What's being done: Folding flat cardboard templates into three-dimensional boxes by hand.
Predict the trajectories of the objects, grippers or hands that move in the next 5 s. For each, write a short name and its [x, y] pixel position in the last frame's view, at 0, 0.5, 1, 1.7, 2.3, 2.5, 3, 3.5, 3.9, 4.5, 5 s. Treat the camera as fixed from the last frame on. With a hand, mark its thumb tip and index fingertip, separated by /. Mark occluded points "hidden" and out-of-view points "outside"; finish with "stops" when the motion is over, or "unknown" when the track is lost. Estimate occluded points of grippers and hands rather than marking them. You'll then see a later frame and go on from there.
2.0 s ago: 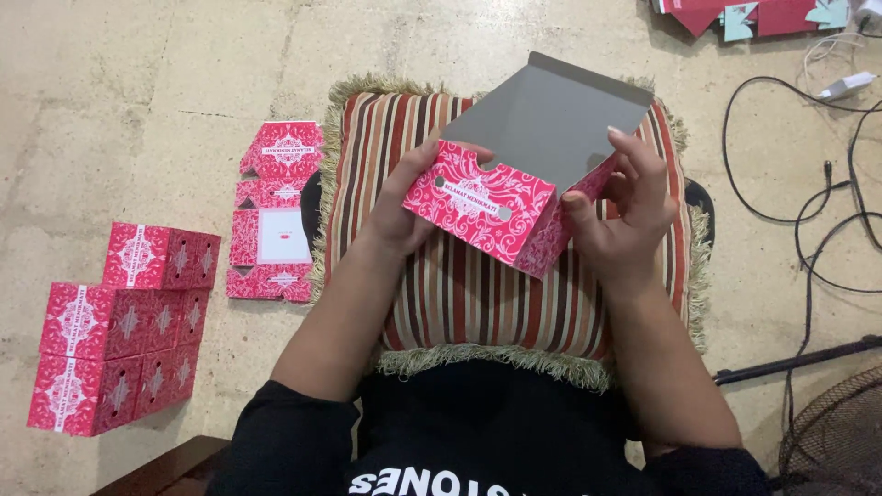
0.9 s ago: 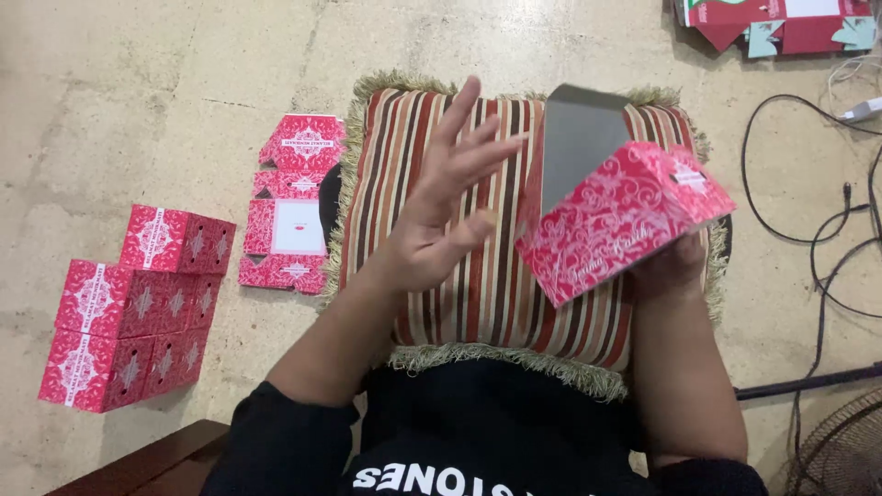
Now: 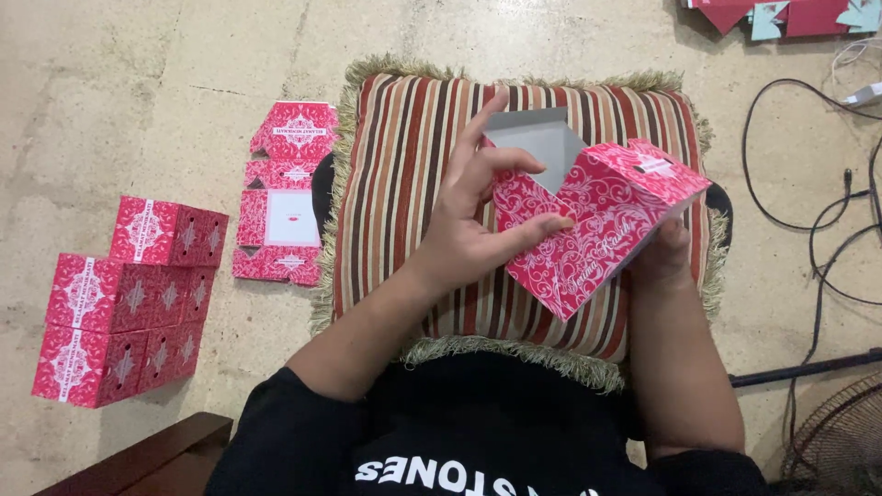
pink patterned cardboard box: [593, 218] [574, 204] [570, 229] [566, 242] [566, 243] [566, 240] [568, 241] [376, 163] [120, 194] [117, 236] [117, 240]
left hand: [558, 228]/[541, 166] [534, 279]/[494, 111] [523, 298]/[520, 191] [530, 310]/[512, 216] [531, 304]/[519, 213] [532, 308]/[518, 210] [535, 299]/[521, 194] [381, 231]/[314, 154] [139, 221]/[74, 171] [150, 257]/[119, 220] [176, 245]/[120, 219]
right hand: [593, 240]/[649, 119] [584, 277]/[662, 138] [600, 289]/[642, 173] [587, 302]/[625, 173] [583, 303]/[610, 191] [596, 299]/[610, 185] [588, 299]/[631, 176] [608, 268]/[622, 168] [573, 215]/[567, 171] [558, 217]/[550, 184] [550, 220]/[547, 187]

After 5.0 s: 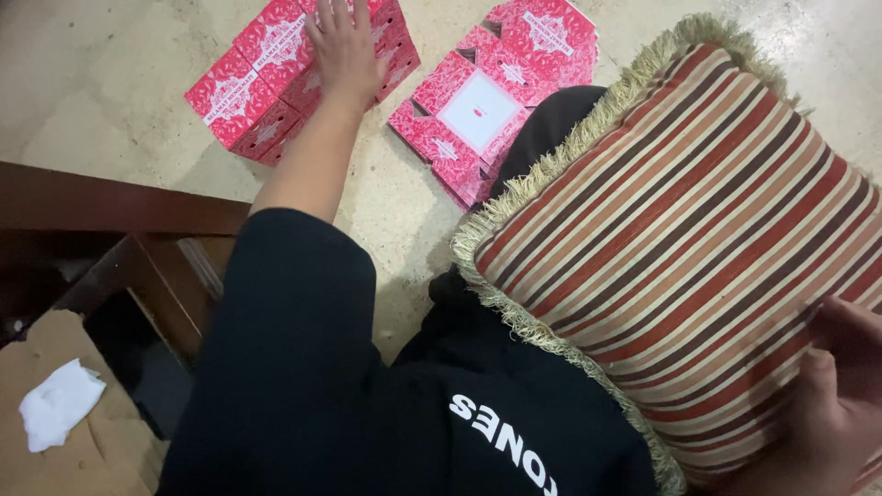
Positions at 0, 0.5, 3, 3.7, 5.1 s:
pink patterned cardboard box: [351, 14] [374, 11] stops
flat pink cardboard box template: [496, 95] [496, 95] [504, 96] [495, 93] [584, 51]
left hand: [385, 56]/outside [441, 78]/[420, 67] [432, 106]/[423, 116] [477, 138]/[434, 106] outside
right hand: [818, 344]/[836, 306] [834, 353]/[848, 315] [844, 331]/[842, 303] [842, 341]/[848, 315] [848, 351]/[870, 321]

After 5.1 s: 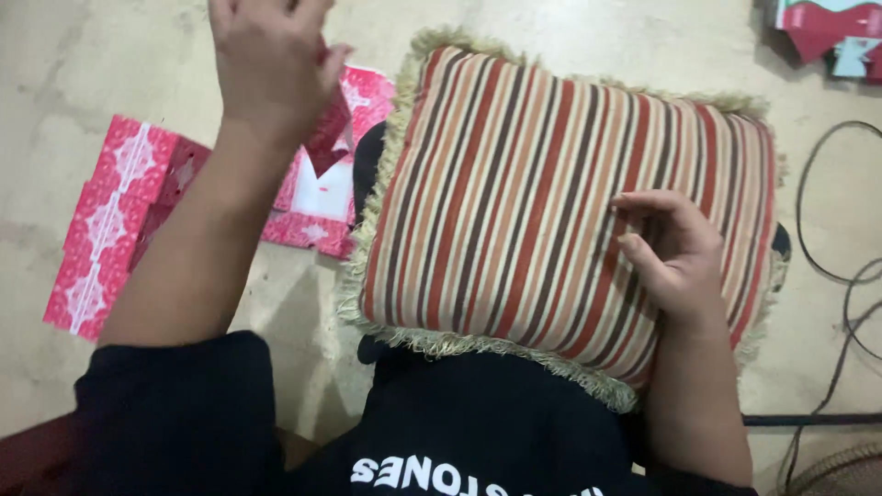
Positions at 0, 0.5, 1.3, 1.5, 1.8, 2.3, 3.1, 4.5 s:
flat pink cardboard box template: [325, 117] [590, 211] [779, 418] [729, 382] [703, 321] [633, 167] [578, 197] [612, 208]
left hand: [349, 41]/outside [616, 489]/[631, 419] outside [640, 459]/[632, 455] [578, 371]/[551, 358] [475, 195]/[409, 171] [390, 109]/[375, 116] [494, 274]/[497, 158]
right hand: [622, 233]/[625, 201] [826, 232]/[745, 147] [782, 144]/[574, 147] outside/[669, 179] outside/[773, 266] outside/[881, 265] [683, 341]/[667, 287] [589, 260]/[638, 178]

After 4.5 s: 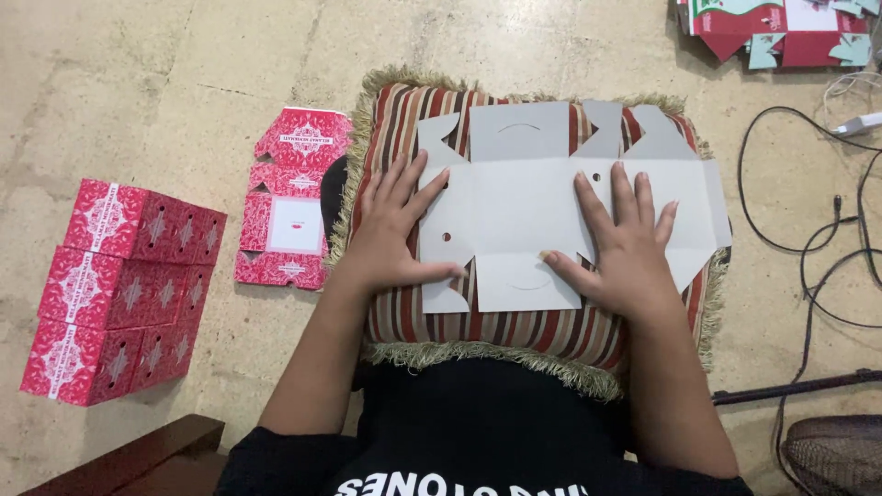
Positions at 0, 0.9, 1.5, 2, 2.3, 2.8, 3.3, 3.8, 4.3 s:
flat pink cardboard box template: [558, 207] [560, 206] [561, 207] [573, 206] [578, 208] [567, 223] [570, 251] [597, 233] [594, 230]
left hand: [461, 281]/[448, 175] [439, 264]/[446, 251] [429, 235]/[426, 203] [516, 299]/[506, 209] [526, 275]/[507, 210] [485, 230]/[482, 213] [481, 231]/[485, 201] [499, 225]/[490, 175] [502, 301]/[490, 248]
right hand: [546, 256]/[578, 178] [550, 347]/[547, 231] [543, 284]/[545, 228] [542, 282]/[544, 225] [563, 260]/[558, 222] [577, 286]/[556, 236] [537, 302]/[544, 214] [522, 271]/[513, 188] [519, 253]/[510, 191]

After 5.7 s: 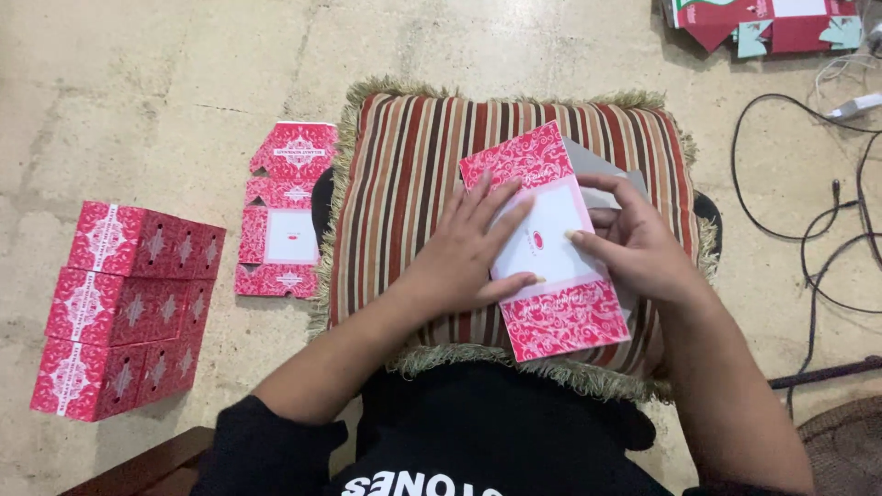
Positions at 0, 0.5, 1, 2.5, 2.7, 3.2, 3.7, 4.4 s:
flat pink cardboard box template: [551, 238] [544, 252] [542, 251] [517, 260] [510, 262] [508, 268] stops
left hand: [533, 281]/[532, 202] [544, 299]/[554, 181] [546, 298]/[550, 181] [515, 291]/[532, 203] [515, 301]/[524, 188] [527, 303]/[528, 188] stops
right hand: [571, 245]/[571, 178] [558, 227]/[553, 184] [562, 251]/[564, 213] [539, 248]/[550, 187] [526, 235]/[537, 182] [527, 248]/[534, 199] [551, 286]/[556, 227] [573, 315]/[580, 277]

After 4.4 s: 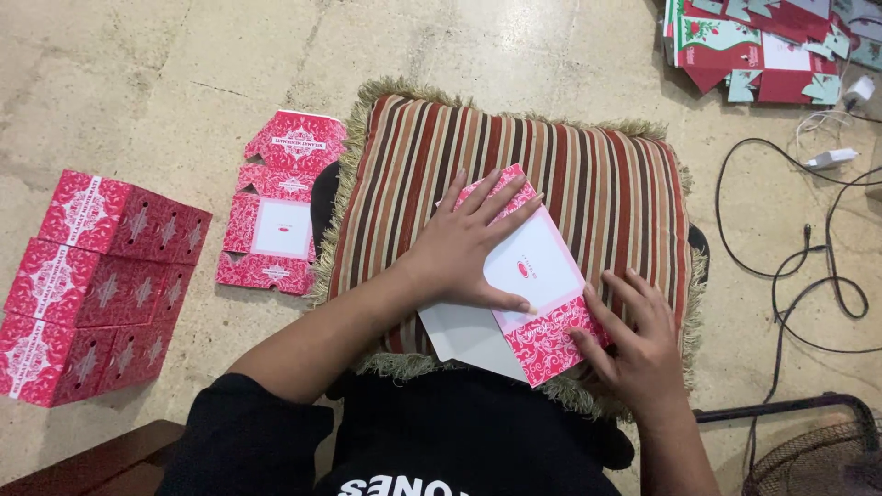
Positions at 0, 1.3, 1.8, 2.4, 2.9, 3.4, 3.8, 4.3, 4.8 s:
flat pink cardboard box template: [514, 278] [525, 243] [530, 252] [515, 250] [500, 267] stops
left hand: [527, 316]/[541, 196] [514, 294]/[536, 169] [530, 327]/[516, 193] [519, 288]/[525, 209] [517, 317]/[541, 249] [518, 303]/[532, 202] stops
right hand: [574, 329]/[585, 292] [600, 304]/[633, 270] [519, 343]/[534, 310] [635, 385]/[628, 365] [540, 289]/[560, 236] [525, 288]/[551, 243] [545, 325]/[572, 280] [566, 356]/[592, 312] [527, 248]/[528, 192]

